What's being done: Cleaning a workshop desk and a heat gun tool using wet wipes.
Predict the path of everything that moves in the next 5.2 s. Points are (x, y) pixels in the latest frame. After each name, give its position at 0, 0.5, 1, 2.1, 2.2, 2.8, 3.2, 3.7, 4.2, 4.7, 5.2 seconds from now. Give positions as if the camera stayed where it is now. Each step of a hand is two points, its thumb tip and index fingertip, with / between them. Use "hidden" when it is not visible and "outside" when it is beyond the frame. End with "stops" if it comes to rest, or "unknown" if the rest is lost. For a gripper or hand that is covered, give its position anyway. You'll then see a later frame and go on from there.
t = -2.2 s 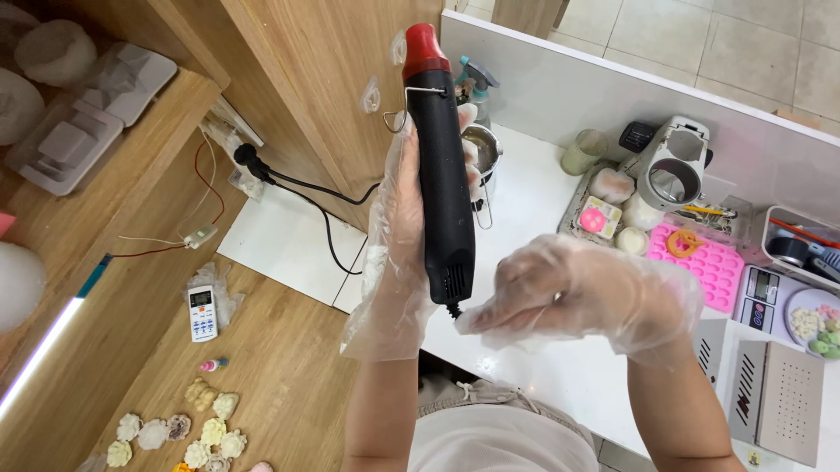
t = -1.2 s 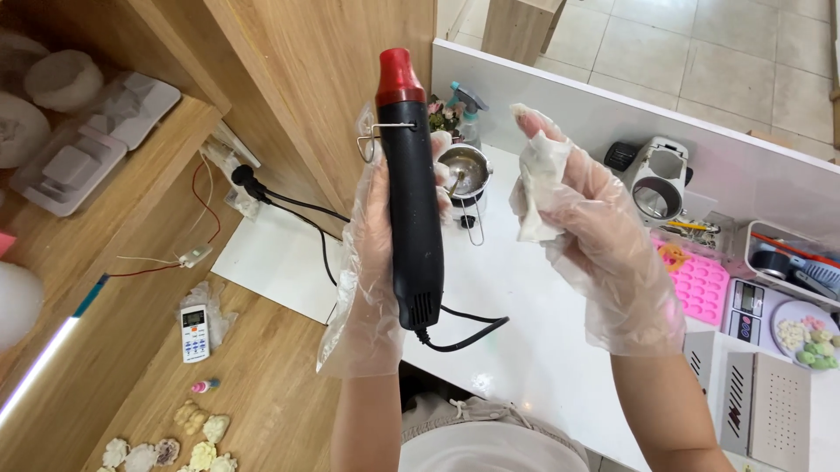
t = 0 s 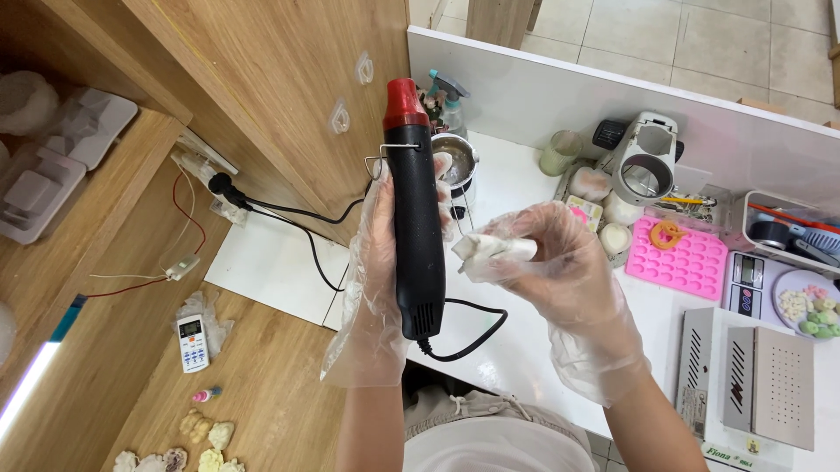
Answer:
black heat gun with red nozzle: (415, 212) (447, 233) (437, 222) (406, 203) (412, 200) (392, 222) (389, 225) (357, 230) (339, 233) (357, 231) (454, 297)
white wet wipe: (491, 253) (485, 139) (455, 177) (423, 273) (425, 165) (417, 184) (426, 147) (398, 357) (429, 396) (413, 316) (494, 234)
left hand: (380, 173)/(430, 159) (416, 183)/(473, 181) (403, 170)/(448, 159) (370, 152)/(412, 128) (368, 151)/(419, 127) (350, 147)/(423, 124) (324, 145)/(397, 131) (318, 165)/(352, 159) (325, 172)/(327, 170) (304, 156)/(351, 153) (441, 247)/(466, 222)
right hand: (493, 268)/(508, 231) (496, 140)/(525, 121) (465, 201)/(466, 175) (463, 282)/(433, 260) (450, 245)/(430, 228) (455, 271)/(437, 267) (433, 222)/(415, 213) (430, 341)/(400, 342) (458, 392)/(454, 383) (452, 359)/(424, 342) (505, 239)/(514, 225)

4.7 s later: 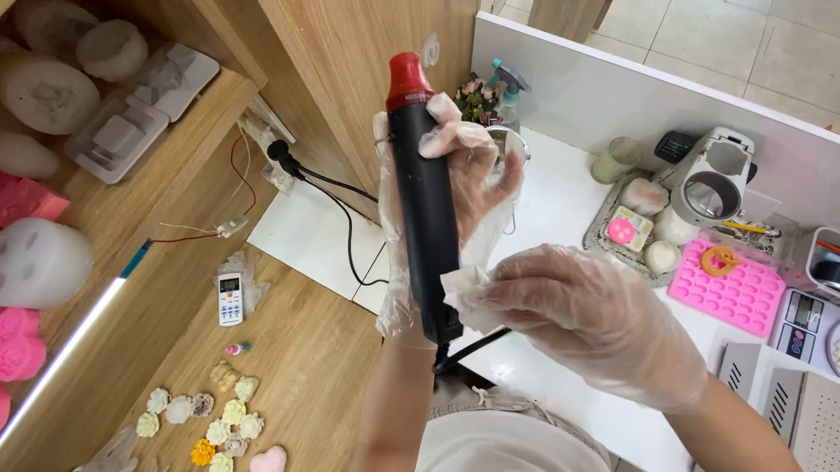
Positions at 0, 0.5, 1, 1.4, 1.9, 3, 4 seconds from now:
black heat gun with red nozzle: (425, 201) (510, 282) (516, 295) (513, 301) (519, 257) (517, 267) (476, 319)
white wet wipe: (469, 294) (569, 222) (600, 219) (567, 210) (562, 222) (543, 238) (513, 251)
left hand: (384, 118)/(434, 119) (508, 228)/(532, 208) (503, 218)/(564, 258) (526, 250)/(531, 229) (546, 267)/(537, 227) (538, 277)/(516, 230) (522, 302)/(494, 274)
right hand: (501, 343)/(477, 321) (579, 228)/(593, 215) (608, 203)/(626, 204) (572, 208)/(595, 200) (560, 238)/(585, 225) (546, 253)/(550, 223) (520, 253)/(531, 249)

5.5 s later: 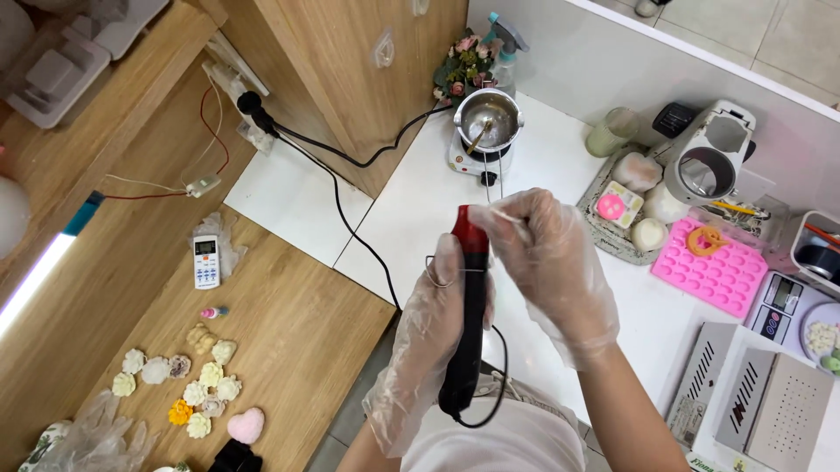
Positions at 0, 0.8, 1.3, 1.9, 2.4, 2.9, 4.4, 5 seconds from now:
black heat gun with red nozzle: (470, 312) (480, 295) (493, 287) (503, 280) (517, 280) (520, 273) (449, 317) (439, 332)
white wet wipe: (492, 218) (523, 194) (534, 203) (559, 208) (584, 200) (589, 217) (564, 227) (497, 265)
left hand: (450, 235)/(483, 272) (448, 209)/(501, 238) (464, 204)/(525, 259) (485, 201)/(535, 255) (506, 201)/(546, 256) (507, 192)/(552, 256) (463, 279)/(464, 301) (440, 283)/(452, 321)
right hand: (483, 218)/(500, 217) (527, 208)/(532, 192) (535, 226)/(541, 197) (570, 212)/(577, 190) (580, 209)/(581, 183) (570, 218)/(580, 210) (563, 238)/(559, 224) (491, 259)/(493, 247)

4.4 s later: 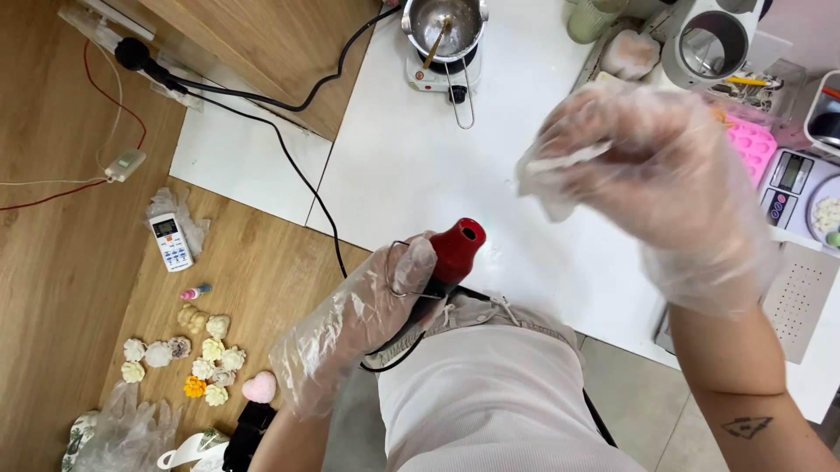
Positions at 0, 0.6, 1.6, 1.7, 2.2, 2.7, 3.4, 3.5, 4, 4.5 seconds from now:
black heat gun with red nozzle: (429, 291) (421, 310) (363, 286) (359, 284) (345, 282) (289, 224) (232, 180) (232, 180) (245, 170) (237, 167)
white wet wipe: (551, 177) (475, 231) (535, 163) (546, 162) (515, 188) (460, 222) (449, 254) (450, 254) (443, 246) (439, 244)
left hand: (436, 253)/(445, 264) (411, 260)/(435, 289) (290, 250)/(352, 244) (281, 252)/(338, 244) (323, 228)/(348, 238) (249, 188)/(290, 194) (245, 158)/(249, 166) (243, 159)/(245, 165) (243, 152)/(243, 162) (229, 151)/(233, 158)
right hand: (551, 190)/(545, 174) (466, 225)/(467, 209) (532, 156)/(532, 146) (546, 157)/(545, 150) (512, 177)/(513, 179) (463, 216)/(464, 216) (453, 242)/(454, 246) (455, 245)/(457, 244) (449, 231)/(444, 233) (444, 231)/(437, 234)

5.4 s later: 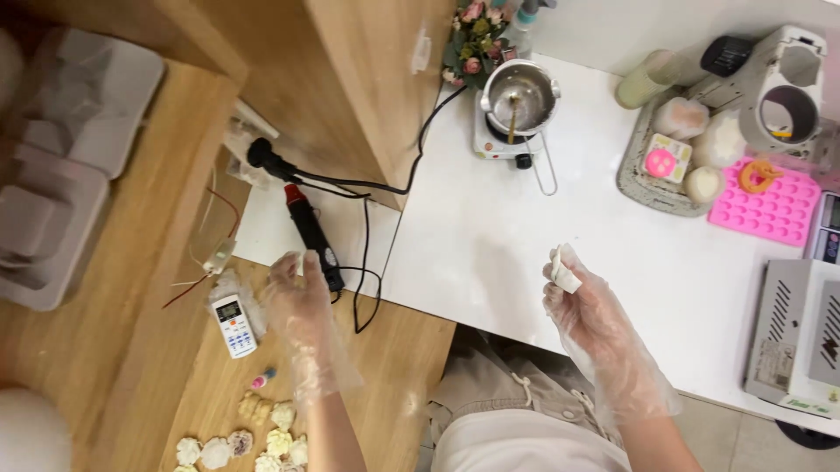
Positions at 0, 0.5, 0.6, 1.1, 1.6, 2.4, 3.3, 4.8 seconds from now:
white wet wipe: (564, 269) (649, 272) (661, 276) (688, 293) (617, 218) (541, 164) (551, 249) (603, 157)
small electric hot plate with steel melting pot: (518, 102) (518, 102) (518, 102) (518, 102) (514, 116) (507, 126) (481, 249) (505, 217)
left hand: (312, 257)/(295, 258) (501, 222)/(496, 224) (499, 197)/(500, 199) (517, 169)/(509, 167) (517, 169)/(499, 165) (516, 171)/(500, 165) (490, 280)/(478, 271) (627, 194)/(596, 146)
right hand: (566, 256)/(554, 261) (656, 260)/(639, 266) (672, 266)/(650, 267) (702, 282)/(677, 282) (622, 218)/(609, 211) (540, 159)/(538, 159) (550, 249)/(545, 244) (630, 148)/(618, 159)

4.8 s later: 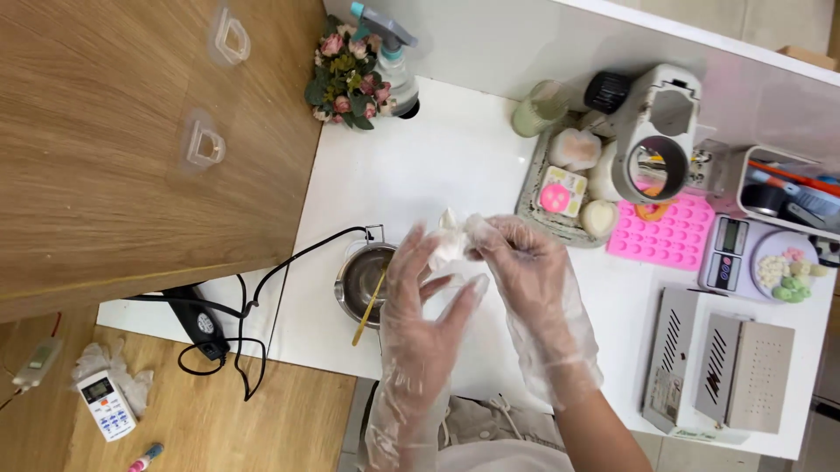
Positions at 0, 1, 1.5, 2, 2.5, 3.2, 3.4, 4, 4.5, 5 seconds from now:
white wet wipe: (450, 241) (515, 327) (512, 325) (555, 331) (547, 328) (520, 330) (529, 325) (529, 312) (518, 318) (500, 343)
left hand: (473, 289)/(430, 241) (491, 306)/(485, 291) (479, 305)/(488, 287) (531, 356)/(532, 303) (490, 307)/(469, 267) (540, 352)/(530, 296) (528, 338)/(532, 303) (502, 313)/(512, 296) (526, 346)/(519, 290) (482, 348)/(502, 326)
right hand: (481, 226)/(477, 231) (526, 382)/(543, 364) (533, 378)/(547, 349) (559, 338)/(556, 319) (610, 324)/(615, 310) (556, 335)/(555, 320) (553, 336)/(551, 316) (539, 343)/(559, 284) (523, 327)/(520, 299) (520, 343)/(507, 324)

